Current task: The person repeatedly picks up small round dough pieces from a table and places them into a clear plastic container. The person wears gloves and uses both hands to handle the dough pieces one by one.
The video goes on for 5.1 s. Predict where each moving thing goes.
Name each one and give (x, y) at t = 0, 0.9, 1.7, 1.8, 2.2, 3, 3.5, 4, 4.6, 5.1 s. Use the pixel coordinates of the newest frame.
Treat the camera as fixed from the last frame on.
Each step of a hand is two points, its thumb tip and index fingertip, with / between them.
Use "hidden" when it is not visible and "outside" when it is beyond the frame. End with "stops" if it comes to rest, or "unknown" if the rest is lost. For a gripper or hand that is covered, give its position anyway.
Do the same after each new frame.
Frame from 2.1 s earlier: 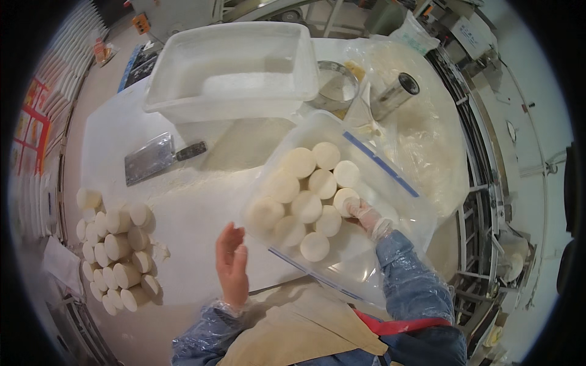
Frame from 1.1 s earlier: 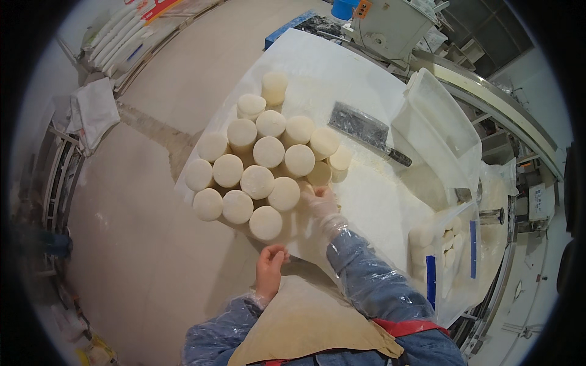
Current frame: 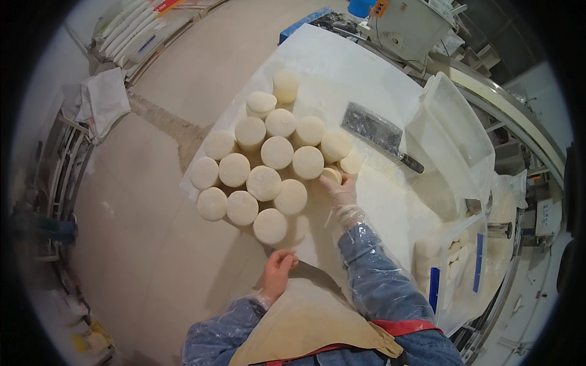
stack of round dough wrappers: (331, 178) (315, 215) (326, 240) (326, 240) (334, 192) (322, 191) (395, 273) (454, 286) hidden hidden
left hand: (289, 256)/(292, 252) (291, 256)/(294, 253) (316, 253)/(314, 235) (318, 258)/(319, 238) (305, 272)/(310, 261) (307, 267)/(311, 262) (391, 263)/(393, 246) (430, 276)/(435, 255) (373, 271)/(376, 260) (271, 249)/(260, 232)
right hand: (321, 175)/(334, 171) (301, 221)/(304, 218) (325, 245)/(332, 233) (327, 250)/(339, 234) (336, 211)/(344, 192) (327, 211)/(338, 190) (389, 282)/(408, 255) (459, 285)/(454, 278) (466, 268)/(463, 265) (270, 235)/(277, 226)

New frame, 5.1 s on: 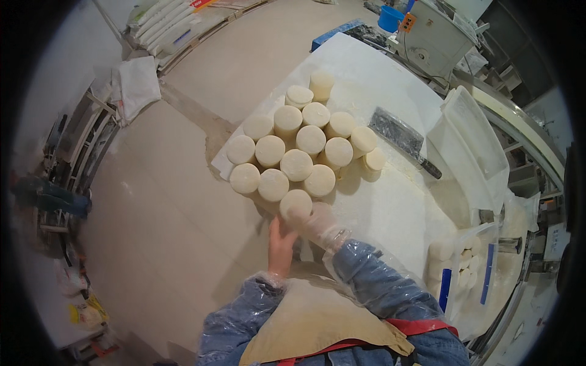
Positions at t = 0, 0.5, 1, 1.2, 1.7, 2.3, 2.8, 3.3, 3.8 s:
stack of round dough wrappers: (296, 206) (350, 198) (348, 189) (365, 215) (371, 244) (437, 307) (435, 305) hidden hidden
left hand: (293, 232)/(285, 215) (317, 265)/(318, 245) (315, 261)/(319, 247) (308, 257)/(311, 246) (359, 230)/(359, 220) (441, 275)/(456, 256) (439, 271)/(453, 255) (355, 268)/(360, 258) (291, 257)/(293, 249)
right hand: (294, 220)/(301, 213) (344, 219)/(358, 199) (349, 212)/(360, 189) (352, 219)/(365, 196) (360, 261)/(382, 232) (433, 312)/(431, 299) (431, 304)/(432, 299) (462, 277)/(464, 271) (327, 205)/(334, 196)

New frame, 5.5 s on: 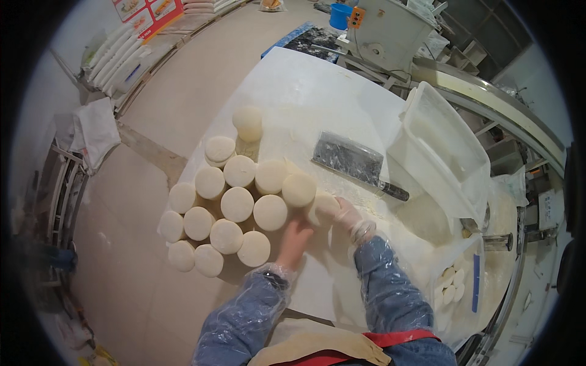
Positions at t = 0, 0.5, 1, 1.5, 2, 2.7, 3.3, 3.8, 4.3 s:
stack of round dough wrappers: (322, 209) (326, 197) (341, 223) (337, 246) (336, 267) (434, 317) (431, 315) hidden hidden
thin stack of round dough wrappers: hidden hidden hidden hidden hidden hidden hidden (388, 295) (359, 284)
left hand: (311, 228)/(308, 216) (315, 294)/(321, 280) (303, 293)/(307, 284) (288, 296)/(292, 289) (311, 271)/(316, 262) (423, 297)/(429, 274) (417, 298)/(427, 279) (298, 310)/(302, 303) (252, 273)/(247, 257)
right hand: (318, 210)/(321, 202) (328, 218)/(338, 195) (332, 227)/(340, 208) (321, 239)/(336, 217) (329, 281)/(346, 255) (434, 317)/(432, 307) (430, 314)/(432, 312) (391, 298)/(401, 277) (269, 238)/(279, 232)

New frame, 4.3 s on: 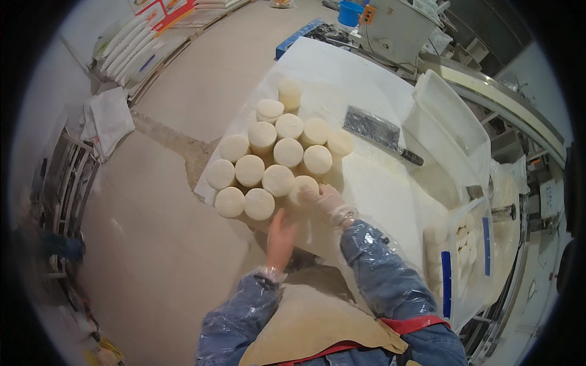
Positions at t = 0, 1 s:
stack of round dough wrappers: (304, 191) (317, 229)
thin stack of round dough wrappers: (390, 232) (334, 206)
left hand: (292, 227)/(285, 213) (288, 262)/(291, 253)
right hand: (309, 192)/(314, 190) (312, 247)/(317, 228)

